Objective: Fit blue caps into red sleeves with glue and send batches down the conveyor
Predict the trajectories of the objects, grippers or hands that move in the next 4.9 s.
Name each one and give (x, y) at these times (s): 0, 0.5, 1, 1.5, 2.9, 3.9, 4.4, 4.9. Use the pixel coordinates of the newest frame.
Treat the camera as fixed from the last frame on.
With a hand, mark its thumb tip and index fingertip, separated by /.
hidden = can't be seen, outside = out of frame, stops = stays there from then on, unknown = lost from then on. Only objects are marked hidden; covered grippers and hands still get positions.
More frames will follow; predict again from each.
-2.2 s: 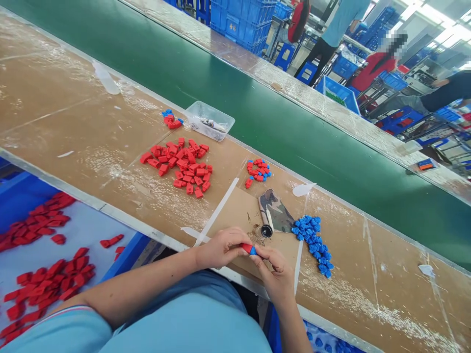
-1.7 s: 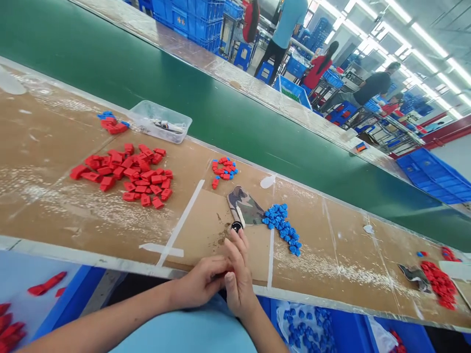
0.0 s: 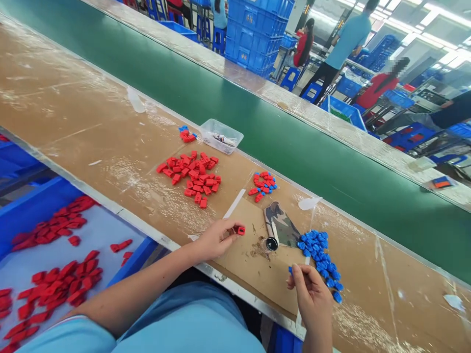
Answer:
red plastic sleeve: (239, 229) (250, 245) (249, 246) (252, 246) (253, 261) (251, 215) (252, 201) (252, 201)
blue plastic cap: (291, 270) (280, 249) (275, 244) (279, 246) (259, 264) (258, 217) (257, 206) (257, 206)
left hand: (236, 235)/(245, 231) (250, 254)/(256, 248) (249, 255)/(254, 251) (250, 252)/(258, 248) (255, 264)/(259, 266) (251, 218)/(253, 219) (230, 199)/(235, 192) (218, 181)/(222, 180)
right hand: (293, 267)/(291, 270) (282, 254)/(278, 245) (277, 247)/(273, 238) (281, 250)/(280, 244) (260, 269)/(256, 264) (335, 291)/(344, 292) unknown

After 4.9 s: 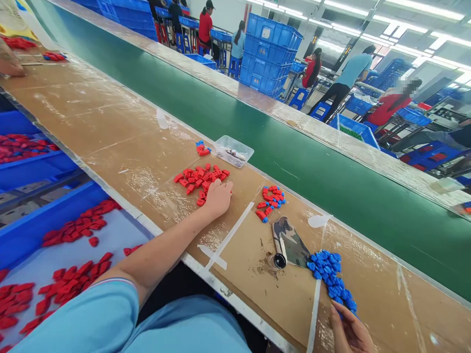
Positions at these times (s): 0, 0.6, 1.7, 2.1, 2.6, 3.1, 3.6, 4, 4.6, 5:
red plastic sleeve: hidden (250, 247) (260, 260) (261, 265) (261, 269) (261, 275) (263, 313) (270, 308) (266, 217) (266, 217)
blue plastic cap: hidden (295, 272) (284, 262) (270, 269) (268, 273) (267, 281) (272, 300) (277, 318) (270, 222) (270, 222)
blue plastic cap: hidden hidden hidden hidden hidden hidden hidden hidden (345, 319) (325, 301)
left hand: (228, 192)/(231, 192) (249, 250)/(251, 246) (261, 269)/(266, 263) (260, 271)/(265, 267) (261, 274)/(265, 273) (261, 280)/(265, 281) (268, 322)/(275, 332) (267, 311)/(269, 317) (244, 214)/(250, 204) (224, 201)/(226, 204)
right hand: (328, 307)/(331, 301) (296, 279)/(295, 270) (287, 268)/(285, 260) (274, 276)/(272, 267) (270, 279)/(267, 271) (268, 288)/(264, 278) (263, 317)/(257, 273) (301, 322)/(280, 274) (337, 312)/(343, 317) unknown

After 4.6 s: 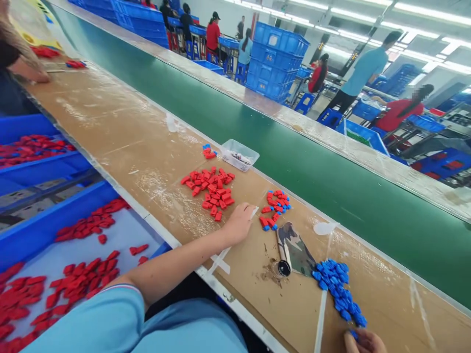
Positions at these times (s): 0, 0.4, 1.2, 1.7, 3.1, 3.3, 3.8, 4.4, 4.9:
red plastic sleeve: hidden hidden (256, 254) (259, 258) (260, 267) (261, 262) (263, 266) (264, 270) (263, 278)
blue plastic cap: (352, 334) (331, 313) (288, 269) (291, 270) (291, 272) (291, 271) (292, 272) (272, 275) (270, 282)
left hand: (248, 218)/(255, 208) (229, 204)/(231, 207) (253, 259)/(259, 261) (257, 264)/(266, 261) (265, 276)/(267, 267) (264, 270)/(268, 264) (264, 273)/(270, 266) (264, 277)/(268, 273) (264, 281)/(267, 283)

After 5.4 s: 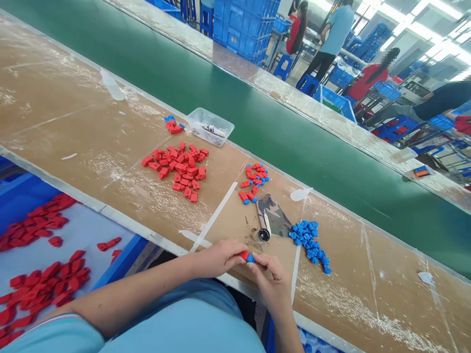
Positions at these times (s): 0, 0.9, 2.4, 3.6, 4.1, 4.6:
small translucent glue bottle: (299, 194) (299, 194) (299, 204) (283, 233) stops
left hand: (246, 260)/(246, 262) (251, 257)/(249, 258) (239, 192)/(237, 182) stops
right hand: (252, 264)/(251, 258) (290, 295)/(277, 251) (292, 204)/(290, 199) (293, 232)/(281, 220) stops

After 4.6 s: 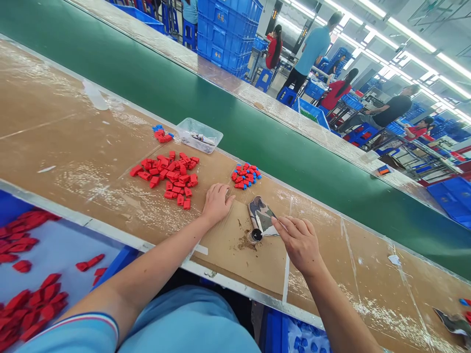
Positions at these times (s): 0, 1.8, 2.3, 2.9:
small translucent glue bottle: (272, 230) (286, 198) stops
pile of blue caps: (297, 234) (297, 234) (303, 235) (301, 246)
right hand: (281, 230)/(270, 219) (275, 197)/(281, 194) (301, 225)/(291, 221) (308, 257)/(305, 246)

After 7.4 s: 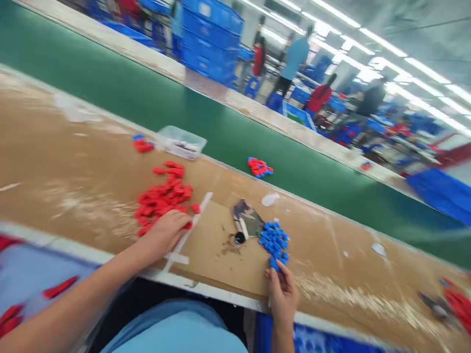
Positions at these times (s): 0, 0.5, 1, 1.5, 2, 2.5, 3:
red plastic sleeve: (188, 225) (204, 234) (221, 243) (221, 244) (220, 242) (221, 243) (225, 249)
blue plastic cap: (274, 264) (266, 257) (250, 246) (248, 239) (242, 237) (243, 237) (239, 249)
right hand: (272, 270)/(276, 263) (265, 261)/(266, 254) (250, 253)/(252, 245) (249, 243)/(247, 237) (247, 240)/(242, 234) (246, 240)/(242, 234) (240, 252)/(241, 246)

